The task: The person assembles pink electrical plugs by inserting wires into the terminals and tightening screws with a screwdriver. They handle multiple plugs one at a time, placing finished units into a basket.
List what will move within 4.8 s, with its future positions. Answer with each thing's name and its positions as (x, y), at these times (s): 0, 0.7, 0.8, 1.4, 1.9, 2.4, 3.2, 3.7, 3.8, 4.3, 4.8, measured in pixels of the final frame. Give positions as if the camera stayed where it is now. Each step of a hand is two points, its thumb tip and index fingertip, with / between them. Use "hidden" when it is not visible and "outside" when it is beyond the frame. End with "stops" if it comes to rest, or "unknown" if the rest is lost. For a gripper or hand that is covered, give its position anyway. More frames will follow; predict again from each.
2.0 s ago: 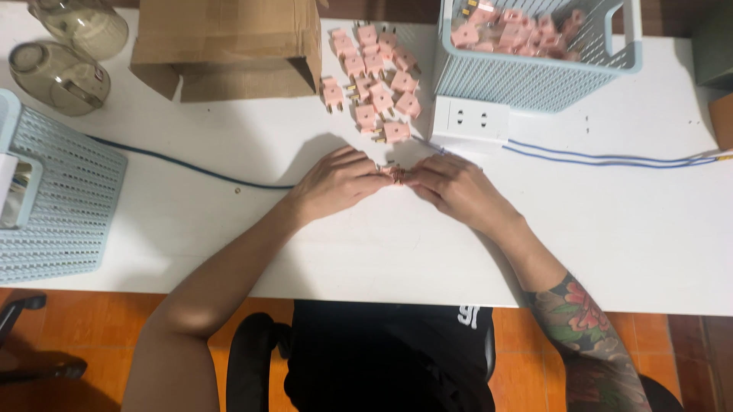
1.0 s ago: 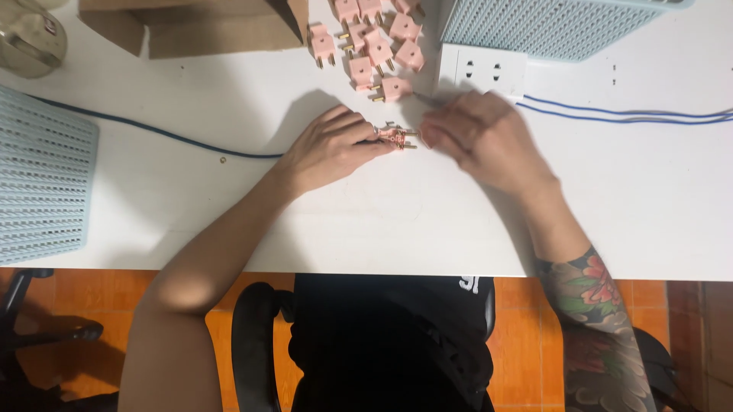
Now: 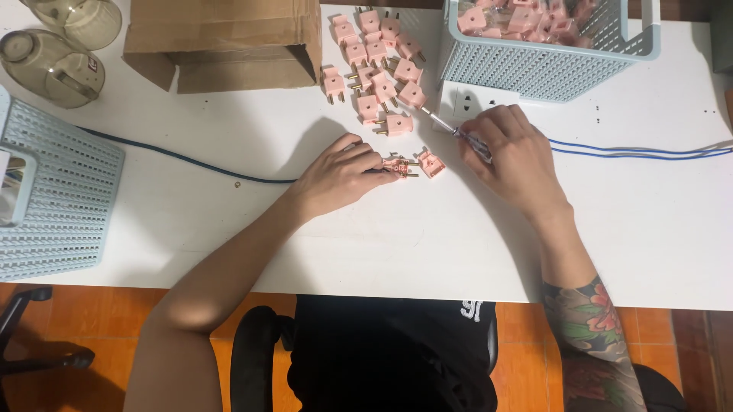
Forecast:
clear-handled screwdriver: (463, 135) (466, 128) (459, 130) (432, 152) (416, 157) (413, 157) (414, 158) (412, 160) (412, 161) (447, 140) (455, 142)
left hand: (384, 171)/(389, 178) (386, 174)/(391, 179) (385, 174)/(392, 177) (391, 169)/(396, 175) (388, 173)/(390, 178) (386, 173)/(388, 179) (386, 173)/(388, 179) (386, 173)/(392, 178) (386, 174)/(391, 179) (382, 164)/(384, 156) (365, 153)/(374, 149)
right hand: (455, 145)/(465, 132) (467, 130)/(473, 103) (464, 134)/(478, 95) (439, 157)/(438, 122) (412, 165)/(414, 140) (416, 159)/(410, 135) (417, 158)/(412, 137) (416, 156)/(407, 140) (412, 160)/(410, 142) (447, 140)/(466, 117) (456, 142)/(472, 118)

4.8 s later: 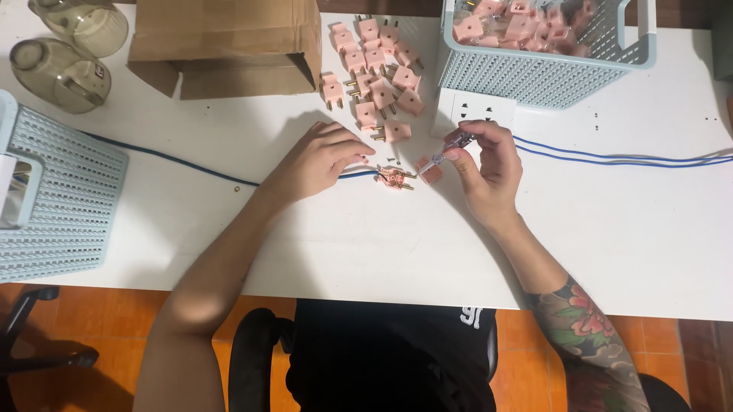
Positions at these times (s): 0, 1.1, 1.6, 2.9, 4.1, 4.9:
dark blue cable: (192, 165) (192, 165) (192, 165) (195, 169) (204, 168) (215, 169)
left hand: (360, 159)/(369, 156) (361, 158)/(368, 140) (356, 157)/(367, 143) (395, 194)/(396, 176) (401, 190)/(399, 174) (399, 194)/(403, 185)
right hand: (448, 149)/(464, 126) (441, 153)/(453, 130) (440, 153)/(451, 131) (440, 153)/(453, 129) (440, 155)/(446, 133) (437, 157)/(435, 133)

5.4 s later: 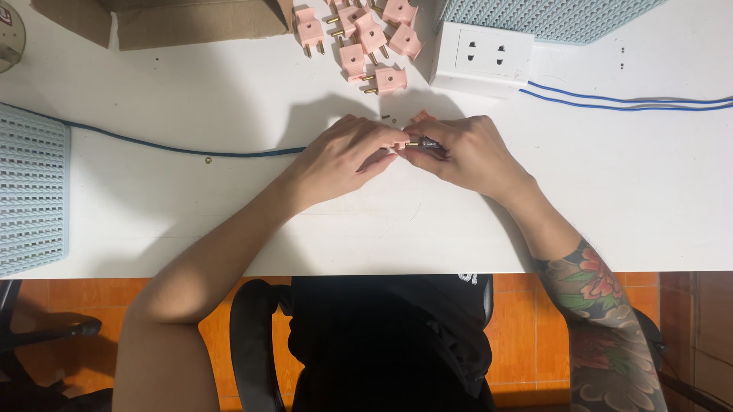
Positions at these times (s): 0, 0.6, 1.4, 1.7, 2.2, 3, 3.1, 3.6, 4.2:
pink plug body with brass pins: (397, 145) (400, 151) (403, 121) (401, 148) (397, 152) (394, 152) (394, 151) (394, 152) (389, 147)
clear-handled screwdriver: (433, 144) (437, 175) (446, 126) (441, 137) (447, 124) (428, 131) (427, 129) (439, 137) (431, 151)
dark blue cable: (172, 149) (169, 129) (169, 119) (180, 120) (175, 133) (172, 133) stops
left hand: (394, 153)/(403, 142) (390, 156)/(403, 155) (388, 136)/(399, 108) (405, 161)/(405, 142) (400, 166)/(394, 148) (401, 166)/(394, 149) (401, 166)/(395, 149) (399, 167)/(392, 148) (396, 164)/(388, 144)
right hand: (405, 151)/(410, 138) (409, 169)/(422, 153) (410, 134)/(415, 120) (406, 153)/(416, 151) (417, 131)/(419, 119) (399, 127)/(404, 120) (401, 129)/(405, 120) (409, 134)/(418, 130) (403, 153)/(404, 142)

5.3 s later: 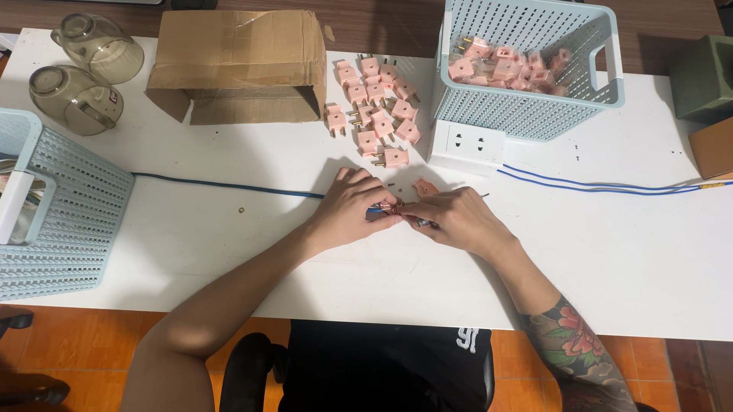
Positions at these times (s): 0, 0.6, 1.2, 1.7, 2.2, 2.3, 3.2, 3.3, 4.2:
clear-handled screwdriver: (433, 220) (434, 220) (436, 220) (447, 179) (434, 188) (433, 188) (416, 201) stops
right hand: (406, 215)/(405, 215) (410, 219)/(405, 216) (409, 217)/(406, 209) (451, 182)/(448, 162) (433, 189)/(427, 165) (432, 190)/(424, 165) (408, 206)/(410, 187) (411, 204)/(407, 186) (414, 202)/(410, 190)

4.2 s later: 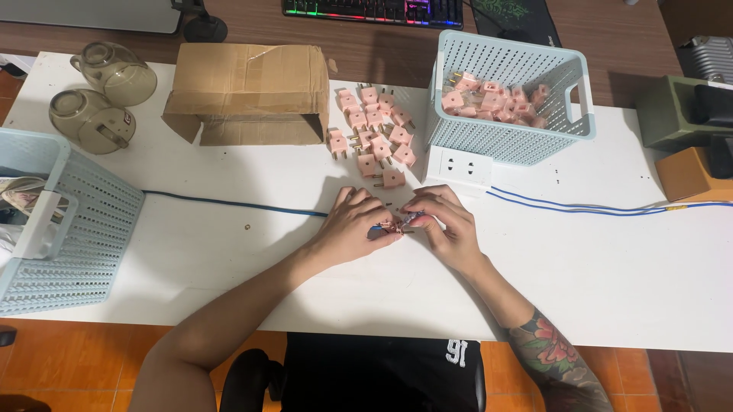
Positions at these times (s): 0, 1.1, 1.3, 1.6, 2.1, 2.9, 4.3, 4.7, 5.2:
pink plug body with brass pins: (394, 225) (393, 225) (395, 225) (394, 219) (393, 216) (391, 209) stops
pink plug cover: hidden (417, 204) (419, 205) (405, 205) (396, 210) stops
clear-handled screwdriver: (412, 217) (440, 213) (437, 215) (434, 222) (426, 231) stops
left hand: (399, 237)/(388, 226) (394, 238)/(391, 218) (395, 236)/(392, 218) (396, 231)/(394, 211) (390, 217)/(390, 189) (385, 206)/(396, 189) stops
right hand: (412, 218)/(408, 206) (415, 215)/(420, 197) (417, 211)/(417, 199) (408, 214)/(407, 205) (399, 220)/(394, 203) stops

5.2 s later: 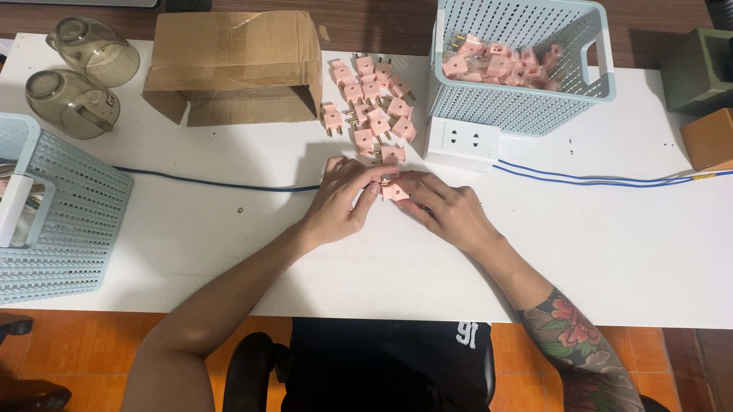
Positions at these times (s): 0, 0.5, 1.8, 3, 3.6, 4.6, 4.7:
pink plug body with brass pins: (388, 185) (390, 182) (389, 179) (374, 158) (387, 180) (392, 183) (392, 183)
pink plug cover: (395, 191) (397, 185) (389, 176) (374, 156) (387, 178) (392, 180) (392, 181)
clear-handled screwdriver: (429, 211) (432, 205) (435, 200) (447, 198) (435, 199) (428, 194) (429, 194)
left hand: (378, 186)/(397, 169) (379, 184)/(389, 158) (384, 184)/(393, 164) (368, 164)/(371, 141) (384, 186)/(396, 163) (390, 192)/(393, 166) (389, 192)/(394, 166)
right hand: (401, 202)/(398, 183) (401, 197)/(400, 179) (397, 192)/(403, 168) (402, 189)/(402, 184) (391, 192)/(396, 185) (391, 189)/(398, 176) (394, 186)/(399, 177)

